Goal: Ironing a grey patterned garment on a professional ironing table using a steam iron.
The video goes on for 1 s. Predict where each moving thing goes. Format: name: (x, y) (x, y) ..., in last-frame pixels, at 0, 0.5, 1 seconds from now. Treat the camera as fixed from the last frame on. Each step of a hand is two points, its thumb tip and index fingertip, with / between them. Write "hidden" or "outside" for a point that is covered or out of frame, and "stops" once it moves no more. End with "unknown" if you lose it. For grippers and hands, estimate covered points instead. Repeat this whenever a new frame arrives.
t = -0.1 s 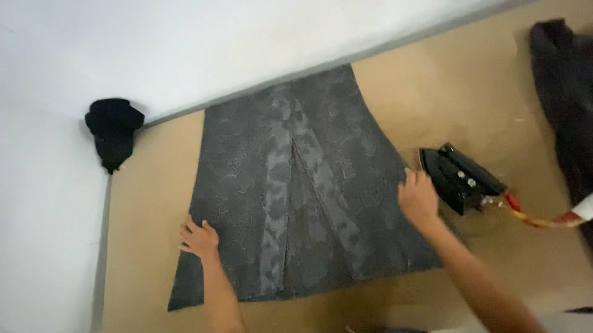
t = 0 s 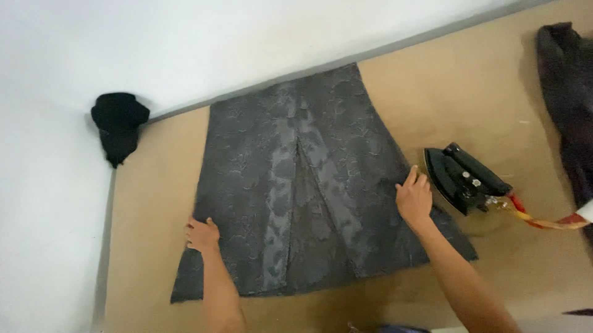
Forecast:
grey patterned garment: (308, 190) (319, 220) (316, 239)
left hand: (208, 221)/(192, 220) (263, 317)/(259, 328) (257, 290)/(258, 286)
right hand: (399, 190)/(416, 170) outside (394, 286)/(400, 292)

